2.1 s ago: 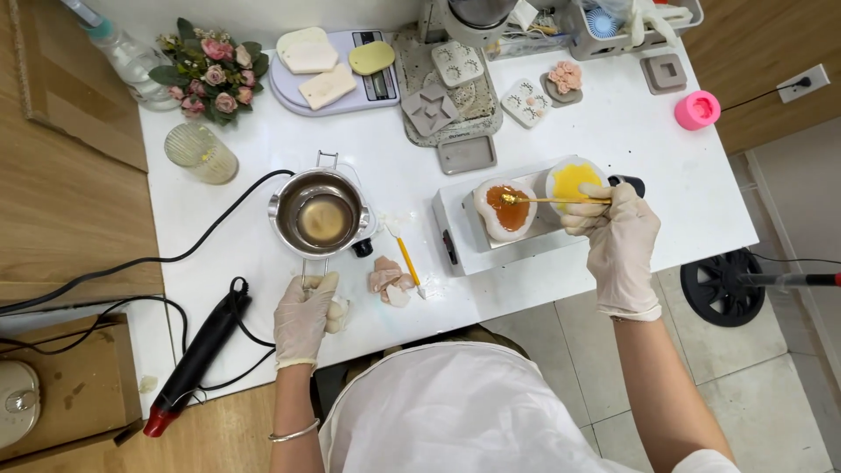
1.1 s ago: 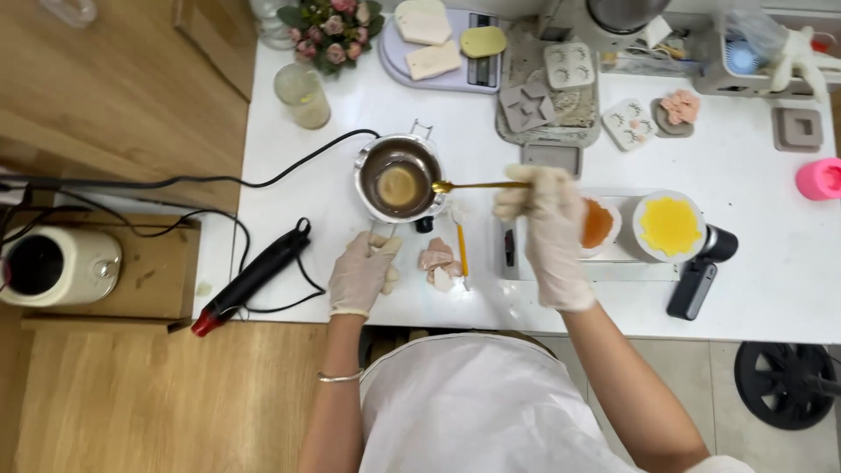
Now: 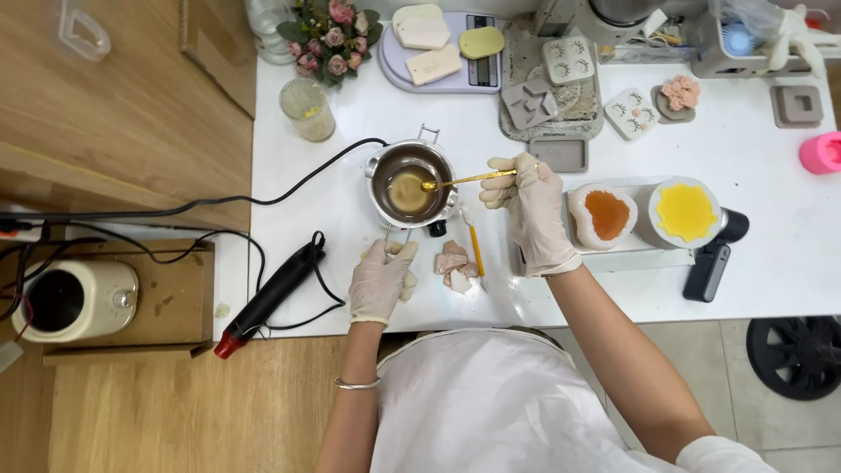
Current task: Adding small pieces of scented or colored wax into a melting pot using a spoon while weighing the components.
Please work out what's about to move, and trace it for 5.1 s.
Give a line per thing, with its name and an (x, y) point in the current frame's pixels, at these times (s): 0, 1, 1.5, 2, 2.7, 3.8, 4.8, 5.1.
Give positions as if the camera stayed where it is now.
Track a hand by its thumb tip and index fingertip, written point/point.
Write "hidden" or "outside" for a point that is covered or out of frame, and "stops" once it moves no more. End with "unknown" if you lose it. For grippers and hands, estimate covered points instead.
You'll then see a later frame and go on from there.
long gold spoon: (469, 179) (662, 220) (677, 229) (468, 186) (455, 189) (670, 227) (647, 211) (489, 177)
right hand: (525, 153)/(498, 164) (751, 219)/(710, 222) (777, 234)/(722, 235) (513, 167)/(487, 172) (502, 164)/(479, 178) (749, 234)/(708, 229) (748, 206)/(712, 213) (537, 159)/(510, 171)

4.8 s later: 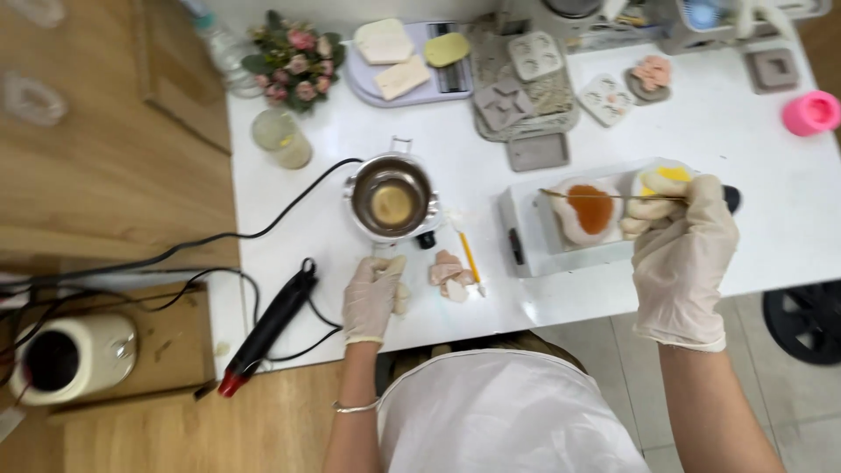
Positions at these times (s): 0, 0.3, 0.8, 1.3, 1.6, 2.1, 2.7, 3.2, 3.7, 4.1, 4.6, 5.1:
long gold spoon: (611, 197) (450, 185) (433, 203) (445, 192) (498, 177) (646, 212) (657, 220) (649, 225) (470, 200) (443, 207) (454, 195) (573, 196)
steel melting pot: (392, 197) (390, 196) (397, 196) (394, 196) (397, 195) (407, 201) (408, 205) (404, 201) (403, 196) (409, 200) (400, 195) (404, 201)
right hand: (709, 180)/(674, 191) (493, 160)/(470, 176) (469, 174)/(449, 190) (498, 168)/(470, 178) (557, 163)/(530, 166) (721, 221)/(688, 211) (743, 227)/(696, 222) (752, 233)/(706, 229) (531, 177)/(501, 188) (480, 182)/(460, 195) (510, 175)/(479, 186) (655, 196)/(615, 192)

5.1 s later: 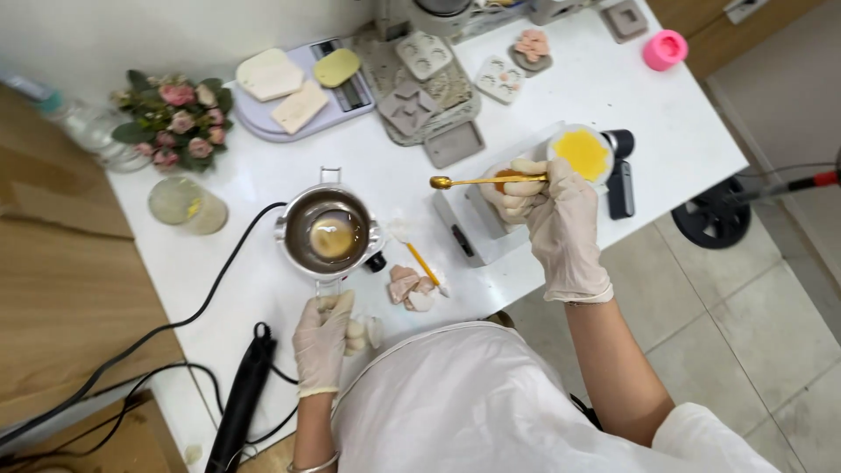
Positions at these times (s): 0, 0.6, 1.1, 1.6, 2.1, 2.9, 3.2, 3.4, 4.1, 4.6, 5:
long gold spoon: (488, 180) (562, 181) (572, 179) (374, 218) (367, 230) (420, 187) (508, 169) (545, 175) (573, 184) (426, 197) (363, 226)
right hand: (558, 160)/(523, 166) (636, 170)/(599, 178) (656, 165)/(611, 179) (411, 187)/(390, 202) (398, 192)/(382, 212) (475, 154)/(447, 169) (583, 146)/(541, 156) (613, 162)/(583, 166) (652, 171)/(608, 181) (484, 170)/(456, 182) (391, 187)/(377, 206)

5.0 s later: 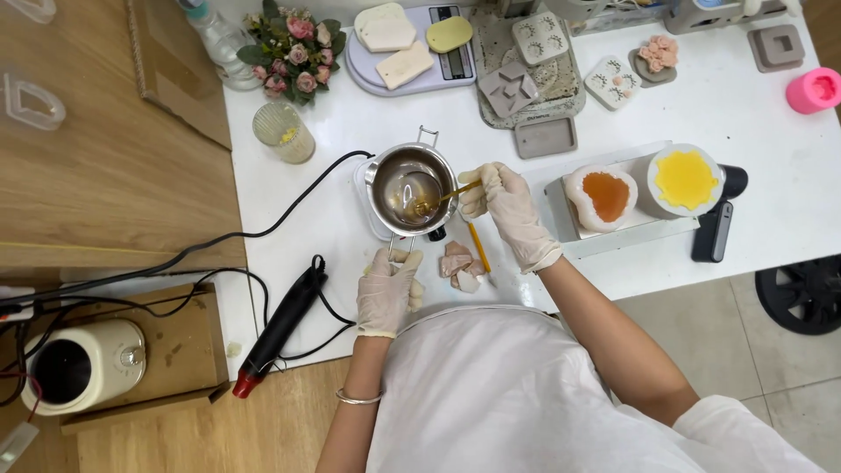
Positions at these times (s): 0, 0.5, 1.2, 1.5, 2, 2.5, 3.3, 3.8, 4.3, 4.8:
long gold spoon: (448, 196) (447, 193) (570, 167) (638, 189) (639, 206) (634, 193) (450, 199) (468, 186) (606, 179) (654, 200)
right hand: (487, 164)/(466, 180) (497, 162)/(471, 180) (647, 154)/(606, 155) (721, 188)/(684, 183) (708, 212)/(679, 208) (735, 196)/(677, 197) (492, 166)/(472, 181) (526, 157)/(496, 171) (682, 178)/(648, 172) (735, 205)/(696, 202)

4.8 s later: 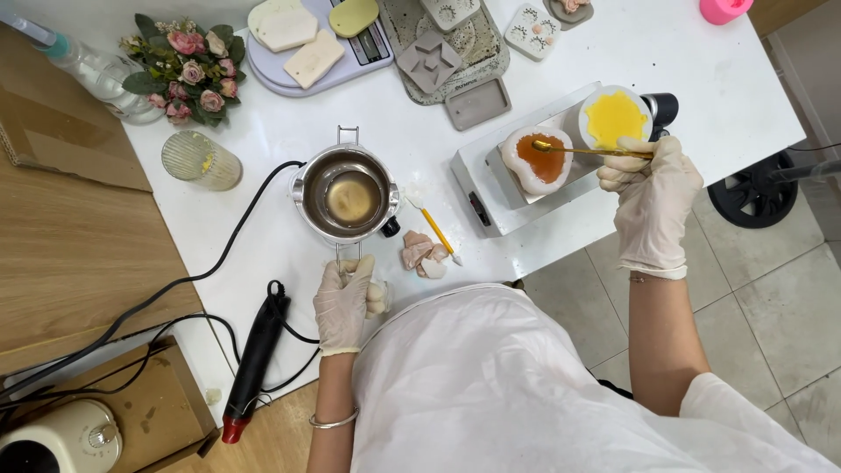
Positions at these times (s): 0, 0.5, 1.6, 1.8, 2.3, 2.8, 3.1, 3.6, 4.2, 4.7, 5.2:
long gold spoon: (591, 150) (602, 140) (381, 183) (386, 182) (390, 189) (401, 173) (477, 144) (598, 155) (605, 165) (592, 156) (393, 188)
right hand: (669, 140)/(631, 144) (706, 126)/(646, 140) (415, 152)/(398, 166) (420, 145)/(405, 163) (425, 149)/(408, 170) (454, 135)/(425, 155) (545, 115)/(507, 128) (671, 146)/(638, 148) (690, 144)/(650, 156) (682, 144)/(636, 149) (424, 159)/(406, 172)

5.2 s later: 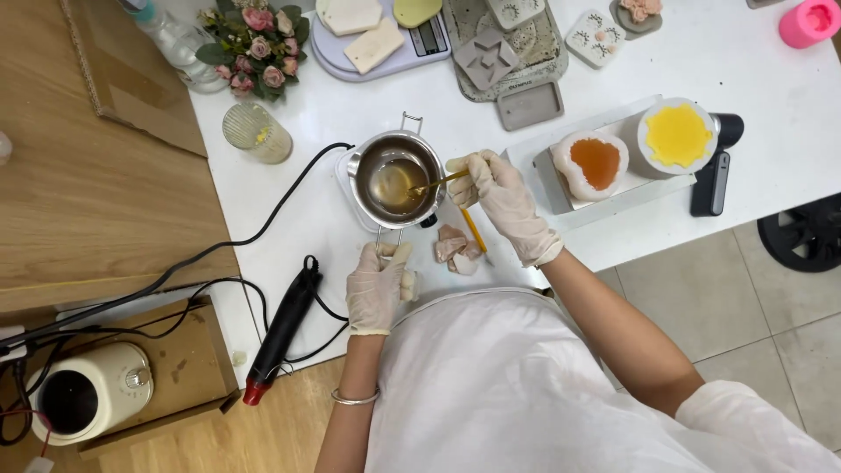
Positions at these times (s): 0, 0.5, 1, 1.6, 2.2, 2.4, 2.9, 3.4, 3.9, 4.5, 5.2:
long gold spoon: (439, 181) (440, 180) (536, 147) (647, 180) (664, 184) (672, 176) (444, 173) (434, 186) (515, 158) (650, 163) (677, 167)
right hand: (475, 156)/(454, 167) (488, 150)/(463, 166) (614, 122)/(571, 133) (742, 165)/(698, 177) (757, 169)/(708, 180) (764, 158)/(716, 173) (484, 146)/(462, 156) (476, 151)/(454, 168) (588, 131)/(547, 144) (732, 159)/(692, 161) (795, 167)/(723, 166)

